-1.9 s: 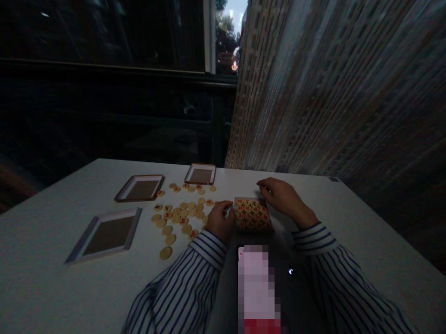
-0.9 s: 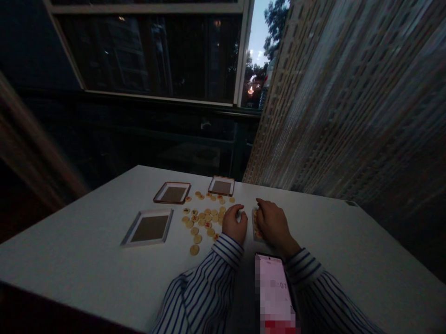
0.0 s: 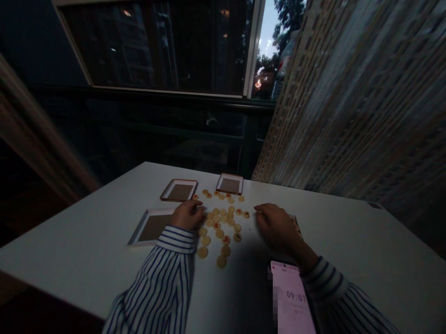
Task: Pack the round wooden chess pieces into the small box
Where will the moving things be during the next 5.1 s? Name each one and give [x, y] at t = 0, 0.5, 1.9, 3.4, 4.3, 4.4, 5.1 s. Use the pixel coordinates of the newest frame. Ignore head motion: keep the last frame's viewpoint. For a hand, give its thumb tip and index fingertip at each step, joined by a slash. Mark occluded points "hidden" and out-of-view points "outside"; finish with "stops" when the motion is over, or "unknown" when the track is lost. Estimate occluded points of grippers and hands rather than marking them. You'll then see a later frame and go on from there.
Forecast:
round wooden chess piece with red character: [210, 216] [210, 216] [203, 210] [230, 208] [278, 203] [281, 202] [285, 204]
left hand: [201, 209]/[202, 204] [204, 217]/[203, 212] [203, 216]/[203, 205] [225, 211]/[223, 200] [268, 207]/[267, 195] [272, 205]/[271, 194] [278, 209]/[279, 201]
right hand: [259, 214]/[255, 209] [227, 204]/[223, 202] [228, 206]/[223, 204] [258, 206]/[250, 202] [291, 199]/[285, 197] [291, 199]/[284, 197] [284, 206]/[281, 205]

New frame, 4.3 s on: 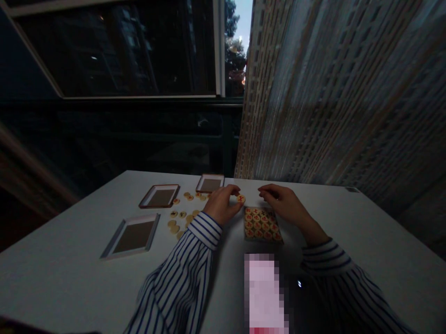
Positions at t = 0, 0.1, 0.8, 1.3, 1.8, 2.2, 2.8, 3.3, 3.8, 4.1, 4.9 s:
round wooden chess piece with red character: [241, 199] [245, 197] [252, 200] [256, 201] stops
left hand: [241, 203]/[240, 191] [245, 200]/[244, 190] [252, 204]/[253, 196] [253, 200]/[253, 194] [255, 199]/[254, 198] [254, 197]/[252, 196] [253, 193]/[251, 192] [254, 195]/[253, 194] stops
right hand: [262, 193]/[258, 191] [263, 193]/[258, 191] [257, 200]/[255, 199] [259, 200]/[255, 198] [258, 201]/[254, 200] [260, 200]/[256, 197] stops

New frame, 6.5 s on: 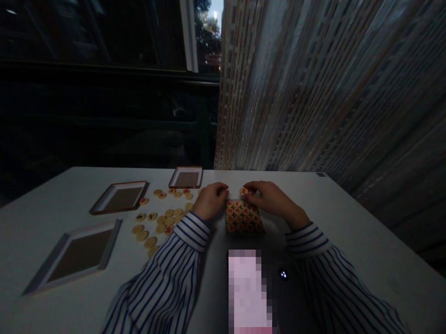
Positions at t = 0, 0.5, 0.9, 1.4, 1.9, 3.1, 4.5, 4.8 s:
round wooden chess piece with red character: [244, 192] [247, 200] [247, 201] [247, 201] [247, 201] [246, 203] stops
left hand: [228, 191]/[229, 188] [226, 198]/[226, 193] [226, 200]/[226, 194] [225, 201]/[226, 195] [225, 201]/[226, 195] [225, 201]/[226, 195] [223, 197]/[224, 191] [221, 192]/[223, 186]
right hand: [245, 195]/[243, 189] [248, 203]/[246, 200] [248, 205]/[246, 203] [248, 205]/[246, 203] [249, 205]/[246, 203] [248, 205]/[245, 204] [255, 190]/[249, 187] [256, 187]/[249, 183]

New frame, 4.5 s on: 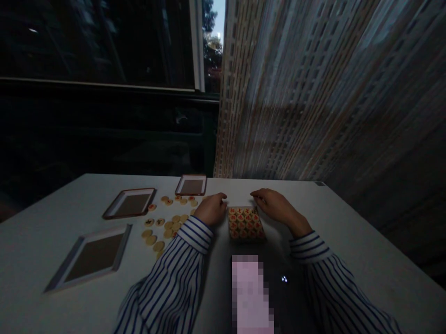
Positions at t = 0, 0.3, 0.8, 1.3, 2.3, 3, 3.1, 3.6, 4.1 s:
left hand: [226, 203]/[228, 198] [225, 199]/[227, 194] [183, 203]/[187, 198] [141, 207]/[144, 202] [129, 213]/[135, 206] [130, 214]/[136, 208] [130, 214]/[136, 208] [134, 207]/[141, 199] [141, 206]/[150, 202]
right hand: [257, 198]/[251, 195] [258, 194]/[250, 191] [244, 197]/[238, 196] [208, 200]/[205, 198] [154, 204]/[154, 204] [153, 207]/[154, 204] [154, 205]/[154, 201] [150, 204]/[148, 200] [146, 211]/[143, 206]

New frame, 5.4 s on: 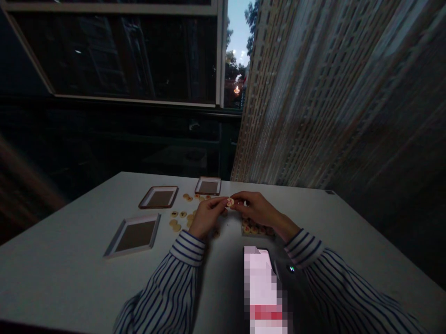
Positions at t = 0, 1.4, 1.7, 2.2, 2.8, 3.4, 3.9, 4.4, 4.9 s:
round wooden chess piece with red character: [230, 202] [254, 195] [255, 196] [256, 197] [255, 197] [257, 196] [263, 199] [266, 208] [265, 210]
left hand: [230, 201]/[232, 198] [254, 194]/[255, 193] [254, 194]/[255, 193] [258, 198]/[260, 195] [254, 195]/[255, 194] [250, 195]/[250, 194] [243, 203]/[242, 199] [243, 207]/[242, 203] [243, 208]/[242, 204]
right hand: [233, 206]/[227, 201] [256, 197]/[253, 194] [258, 199]/[255, 195] [258, 196]/[257, 197] [258, 199]/[253, 195] [259, 198]/[255, 194] [265, 201]/[262, 199] [267, 210]/[265, 210] [267, 212]/[265, 211]

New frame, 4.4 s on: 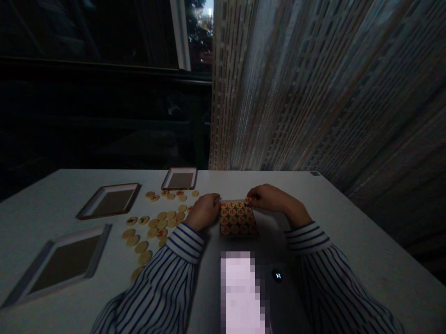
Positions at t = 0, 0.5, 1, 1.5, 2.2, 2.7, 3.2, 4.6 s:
left hand: [221, 202]/[220, 196] [221, 203]/[221, 197] [221, 203]/[221, 198] [220, 203]/[221, 198] [221, 203]/[221, 199] [222, 205]/[223, 203] stops

